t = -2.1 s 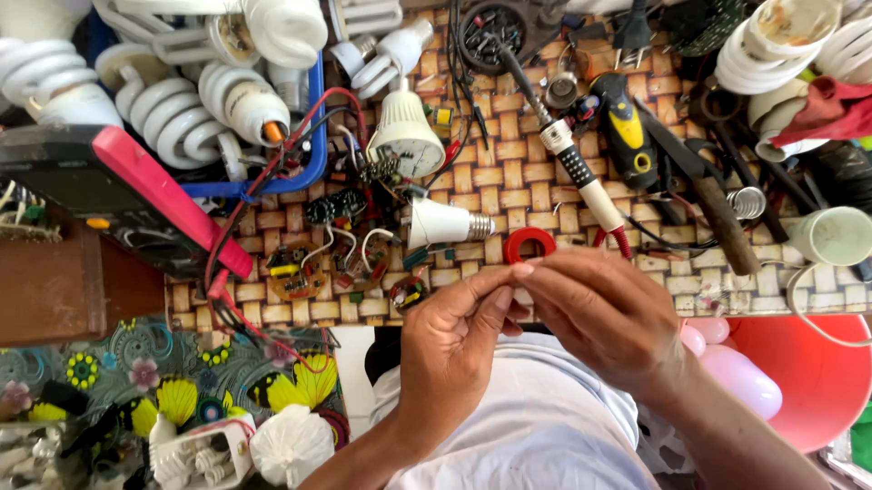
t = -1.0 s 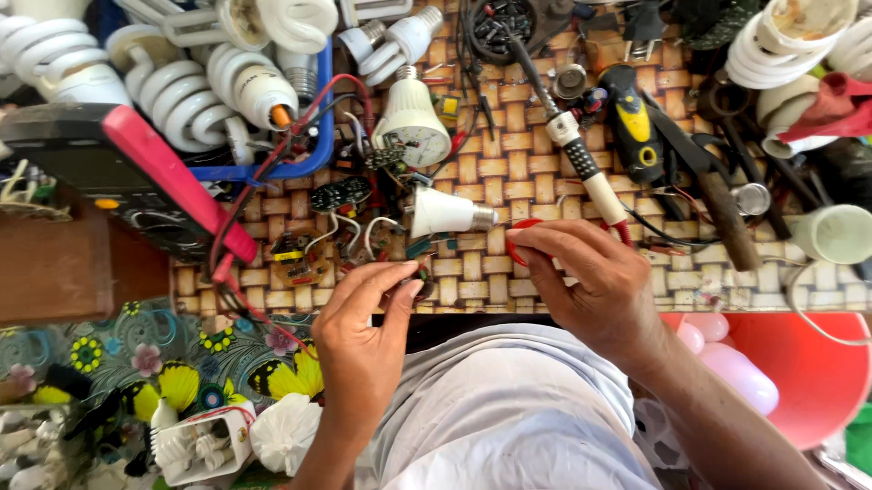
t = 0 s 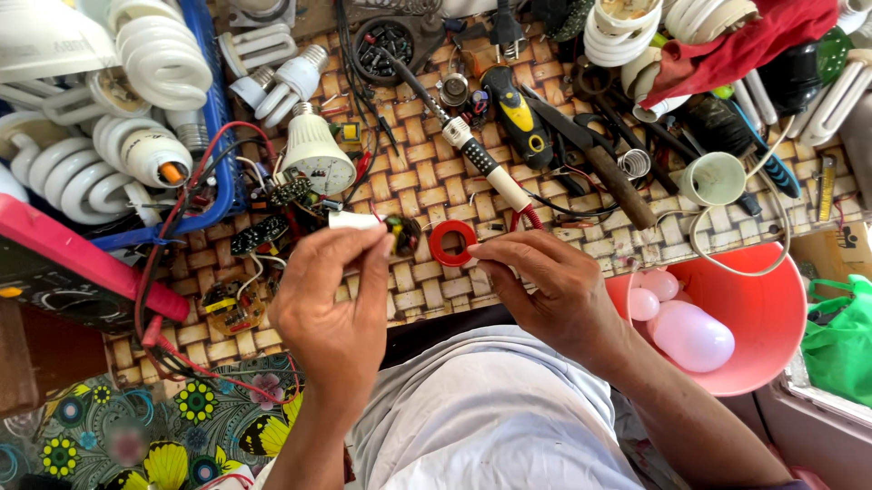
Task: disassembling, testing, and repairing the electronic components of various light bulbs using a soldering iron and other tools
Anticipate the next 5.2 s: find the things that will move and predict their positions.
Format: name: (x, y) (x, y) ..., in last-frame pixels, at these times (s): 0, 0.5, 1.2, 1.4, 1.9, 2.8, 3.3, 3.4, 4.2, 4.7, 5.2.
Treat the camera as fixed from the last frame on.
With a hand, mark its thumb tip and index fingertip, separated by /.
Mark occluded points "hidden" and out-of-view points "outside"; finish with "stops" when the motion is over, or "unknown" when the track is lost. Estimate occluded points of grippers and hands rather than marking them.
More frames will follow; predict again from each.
small round circuit board with yellow transformer: (401, 234) (413, 195) stops
round circuit board with purple capacitor and red wire: (477, 105) (477, 105) (477, 105) (477, 105) (485, 96) (447, 220) (450, 228) (451, 226) (458, 218) (452, 217) (467, 227)
tiny blue electronic component: hidden hidden hidden hidden hidden hidden (486, 218) (488, 216) (487, 203) (494, 203) (501, 203)
left hand: (387, 239)/(380, 230) (407, 173)/(407, 169) (407, 153)/(400, 141) (400, 161)/(395, 150) (412, 159)/(412, 142) (418, 210)/(437, 186) (420, 219)/(442, 196) (420, 220)/(447, 194) (437, 237)/(446, 187) (431, 235)/(444, 189) (447, 244)/(455, 202)
right hand: (487, 266)/(473, 253) (501, 252)/(490, 244) (518, 103)/(511, 81) (489, 108)/(470, 80) (506, 104)/(490, 79) (497, 210)/(497, 198) (491, 226)/(488, 209) (494, 225)/(491, 208) (494, 213)/(485, 199) (505, 208)/(489, 203) (492, 212)/(488, 192)

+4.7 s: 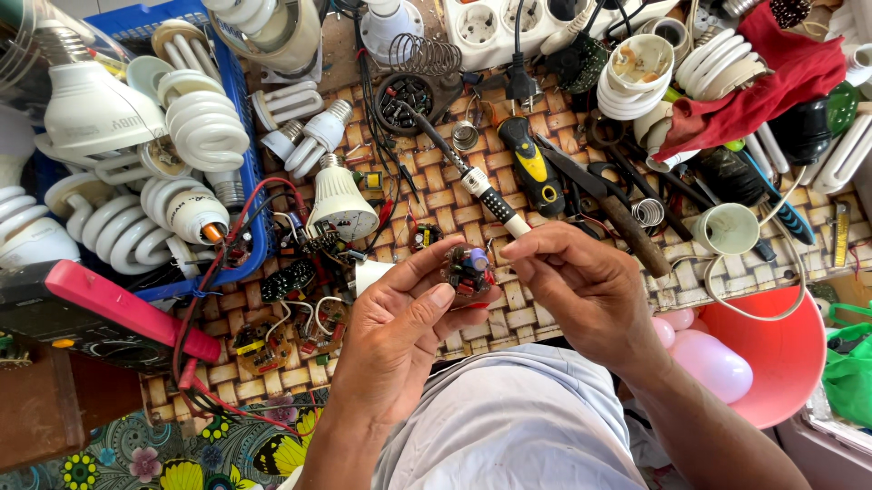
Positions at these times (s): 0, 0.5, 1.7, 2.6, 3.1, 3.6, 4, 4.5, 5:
round circuit board with purple capacitor and red wire: (470, 268) (484, 276) (544, 207) stops
round circuit board with white wires: (320, 240) (320, 240) (320, 240) (320, 240) (320, 240) (318, 243) (310, 254) (389, 272) (405, 282)
left hand: (452, 293)/(463, 243) (466, 296)/(473, 252) (350, 262)/(355, 236) (249, 332)/(255, 308) (248, 315)/(246, 292) (298, 247)/(291, 235) (296, 282)/(293, 270) (379, 320)/(368, 313) (380, 316)/(358, 291)
right hand: (522, 264)/(506, 259) (509, 268)/(505, 250) (566, 205)/(562, 199) (421, 269)/(416, 269) (423, 254)/(414, 251) (431, 262)/(419, 255) (406, 263)/(395, 253) (425, 275)/(418, 265) (438, 286)/(433, 275)

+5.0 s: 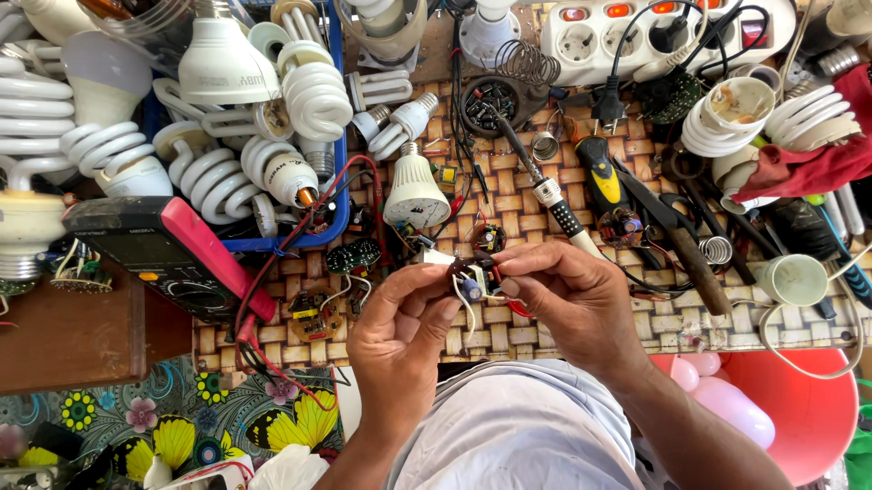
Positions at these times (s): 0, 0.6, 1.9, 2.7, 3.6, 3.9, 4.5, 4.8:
round circuit board with white wires: (473, 278) (477, 281) (536, 294) (531, 287) (400, 269) (345, 270) (358, 267) (358, 267)
tiny blue electronic component: hidden hidden hidden hidden (510, 281) (470, 279) (442, 290) (438, 289)
left hand: (453, 305)/(436, 277) (455, 303)/(441, 284) (526, 310)/(524, 274) (512, 296)/(520, 267) (416, 297)/(376, 260) (357, 284)/(316, 260) (356, 286)/(325, 259) (358, 288)/(329, 260)
right hand: (509, 286)/(506, 274) (513, 292)/(508, 280) (568, 313)/(569, 301) (562, 305)/(562, 292) (512, 292)/(513, 268) (481, 294)/(479, 283) (447, 295)/(445, 284) (445, 296)/(443, 285)

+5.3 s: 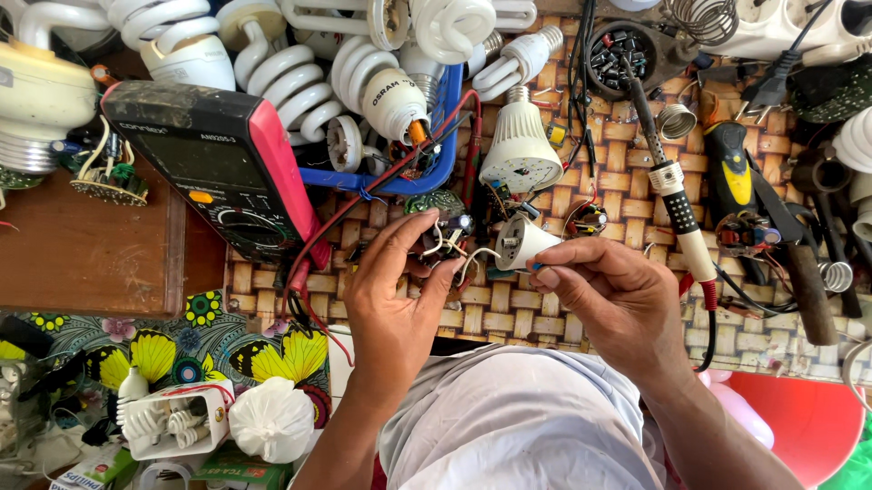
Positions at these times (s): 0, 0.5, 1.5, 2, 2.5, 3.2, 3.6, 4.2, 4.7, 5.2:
round circuit board with white wires: (447, 237) (465, 255) (494, 265) (494, 267) (497, 267) (498, 274) (506, 277) (518, 284) (531, 301) (522, 298)
tiny blue electronic component: (537, 268) (537, 267) (522, 266) hidden hidden hidden (557, 276) hidden hidden (643, 267)
left hand: (454, 255)/(434, 217) (471, 284)/(452, 235) (495, 293)/(487, 236) (503, 297)/(493, 231) (500, 300)/(490, 236) (501, 308)/(482, 233) (511, 314)/(494, 251) (519, 316)/(500, 254) (524, 338)/(519, 274) (503, 319)/(519, 262)
right hand: (546, 276)/(545, 263) (546, 276)/(544, 265) (536, 273)/(529, 263) (524, 271)/(522, 261) (525, 273)/(523, 262) (527, 282)/(524, 270) (558, 288)/(561, 273) (545, 321)/(556, 305) (588, 309)/(590, 306) (635, 280)/(639, 253)

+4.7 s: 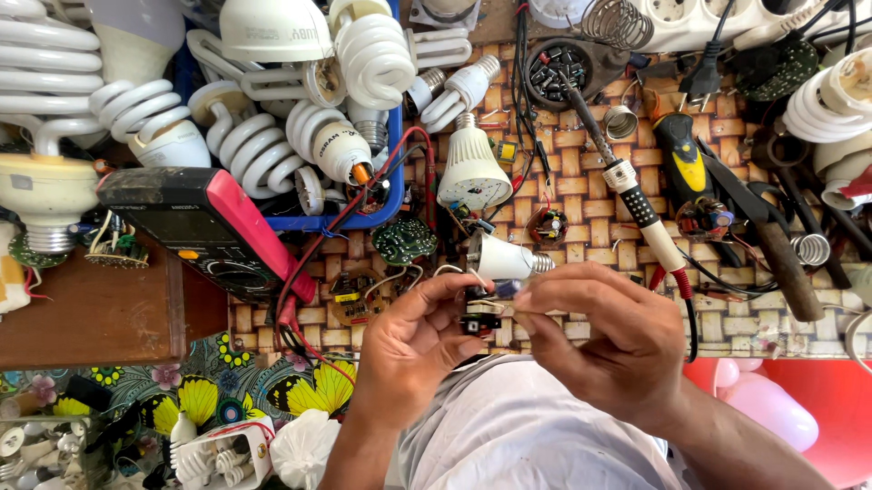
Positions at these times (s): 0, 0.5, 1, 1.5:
round circuit board with white wires: (481, 309) (477, 307) (397, 275) (483, 295)
tiny blue electronic component: hidden (587, 265) (622, 254) (656, 243)
left hand: (483, 345)/(475, 285) (456, 329)/(476, 274) (391, 306)/(375, 245) (479, 326)/(463, 263)
right hand: (525, 311)/(528, 308) (580, 278)/(583, 252) (611, 257)/(611, 247) (658, 246)/(661, 235)

